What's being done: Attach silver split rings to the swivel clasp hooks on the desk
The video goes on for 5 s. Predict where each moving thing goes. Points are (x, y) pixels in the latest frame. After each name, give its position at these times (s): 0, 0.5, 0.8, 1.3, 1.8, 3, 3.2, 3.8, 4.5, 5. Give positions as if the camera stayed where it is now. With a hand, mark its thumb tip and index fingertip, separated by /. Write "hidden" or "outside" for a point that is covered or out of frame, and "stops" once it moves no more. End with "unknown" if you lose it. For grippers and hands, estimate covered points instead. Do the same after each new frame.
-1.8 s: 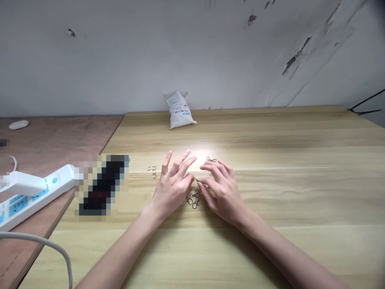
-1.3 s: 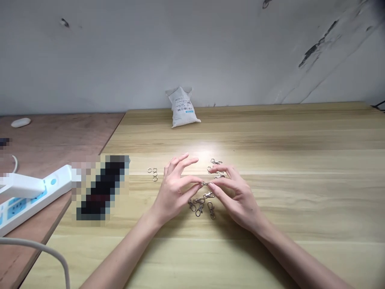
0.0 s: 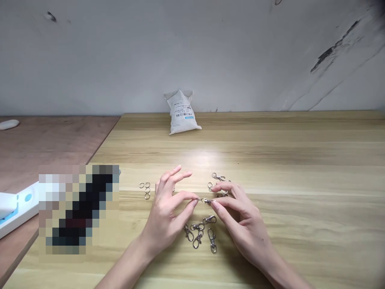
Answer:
silver swivel clasp: (208, 201) (195, 190) (184, 166) (182, 162) (182, 162) (182, 162) (182, 162) (182, 162) (182, 162) hidden
silver split ring: (201, 199) (191, 184) (185, 162) (181, 158) stops
silver swivel clasp: (212, 186) (212, 186) (212, 186) (207, 186) (188, 165) (188, 165) (188, 165) (188, 165) hidden hidden
silver swivel clasp: hidden hidden hidden hidden (226, 190) (226, 190) (225, 189) (214, 182) (188, 171) (188, 171)
left hand: (193, 199)/(199, 202) (187, 183)/(189, 184) (181, 167)/(185, 162) (178, 186)/(182, 182) (165, 192)/(167, 187) (168, 188)/(173, 187) (171, 188)/(177, 188) (167, 188)/(171, 185) (171, 187)/(176, 185) (169, 184)/(172, 188)
right hand: (215, 205)/(210, 209) (224, 189)/(219, 188) (219, 190)/(215, 188) (211, 183)/(211, 187) (229, 176)/(225, 172) (217, 179)/(211, 171) (237, 188)/(231, 187) (219, 179)/(219, 182) (217, 185)/(213, 184) (234, 192)/(232, 200)

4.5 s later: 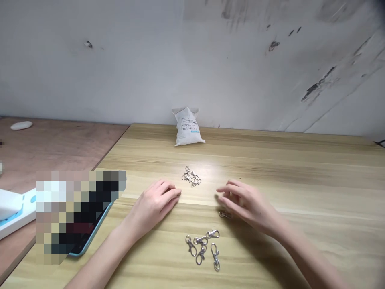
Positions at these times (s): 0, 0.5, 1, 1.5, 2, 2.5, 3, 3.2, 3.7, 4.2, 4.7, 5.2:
silver swivel clasp: (224, 214) (227, 209) (229, 206) (230, 206) (217, 202) (217, 194) (217, 196) (209, 198) (202, 206) (203, 206) (206, 208) (206, 210)
silver split ring: hidden hidden hidden (173, 195) (183, 195) (186, 200) (190, 204) (192, 207) (200, 205) (194, 204) (203, 209) (203, 211)
left hand: (176, 197)/(180, 195) (174, 194)/(175, 198) (179, 194)/(181, 193) (171, 194)/(173, 196) (174, 196)/(176, 203) (172, 192)/(175, 203) (174, 193)/(177, 202) (183, 208)/(188, 213) (197, 209)/(200, 212) (193, 206)/(196, 209) (197, 211)/(200, 214) (198, 211)/(200, 214)
right hand: (221, 197)/(217, 196) (237, 206)/(235, 214) (241, 207)/(234, 209) (244, 207)/(233, 207) (223, 200)/(220, 206) (223, 196)/(217, 198) (219, 198)/(216, 199) (212, 201)/(208, 204) (203, 209)/(196, 209) (206, 211)/(202, 215) (217, 210)/(208, 209) (216, 214)/(208, 212)

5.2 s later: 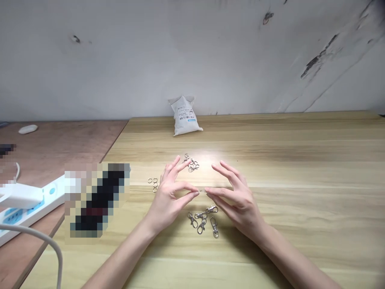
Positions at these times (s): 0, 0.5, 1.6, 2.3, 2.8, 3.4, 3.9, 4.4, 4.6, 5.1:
silver swivel clasp: (205, 190) (205, 191) (204, 192) (204, 192) (203, 198) (206, 191) (207, 192) (206, 193) stops
right hand: (213, 192)/(205, 192) (214, 193)/(206, 192) (214, 195)/(205, 194) (213, 194)/(205, 193) (209, 200)/(202, 202) (215, 193)/(209, 193) (215, 193)/(209, 192) (213, 195)/(206, 193) (213, 195)/(206, 193) (212, 197)/(204, 197)

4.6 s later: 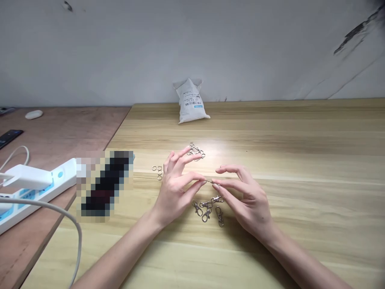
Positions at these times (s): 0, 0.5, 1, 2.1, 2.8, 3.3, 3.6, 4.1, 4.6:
right hand: (220, 185)/(213, 182) (219, 187)/(211, 187) (220, 187)/(210, 184) (220, 183)/(215, 180) (218, 186)/(218, 186) (221, 185)/(224, 190) stops

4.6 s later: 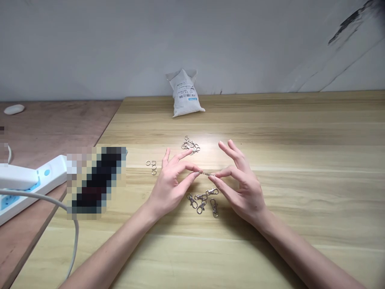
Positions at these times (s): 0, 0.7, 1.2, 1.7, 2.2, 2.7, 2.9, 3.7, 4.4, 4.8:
silver swivel clasp: (208, 174) (208, 174) (208, 174) (208, 176) (208, 175) (208, 176) (207, 178) (205, 186) (207, 175) (204, 178)
silver split ring: (203, 172) (203, 173) (203, 174) (203, 175) (204, 174) (203, 175) (204, 177) (203, 187) (200, 175) (200, 177)
left hand: (197, 173)/(202, 174) (198, 172)/(200, 174) (198, 173)/(201, 176) (199, 173)/(200, 175) (200, 175)/(201, 176) (201, 176)/(202, 175) (204, 179)/(205, 179) (200, 187)/(202, 191) (194, 176)/(198, 182) (196, 176)/(198, 182)
right hand: (214, 178)/(215, 181) (214, 177)/(215, 181) (214, 177)/(217, 182) (214, 178)/(215, 181) (214, 178)/(215, 181) (213, 180)/(216, 184) (210, 181)/(208, 180) (209, 186)/(204, 190) (211, 177)/(212, 179) (207, 180)/(209, 183)

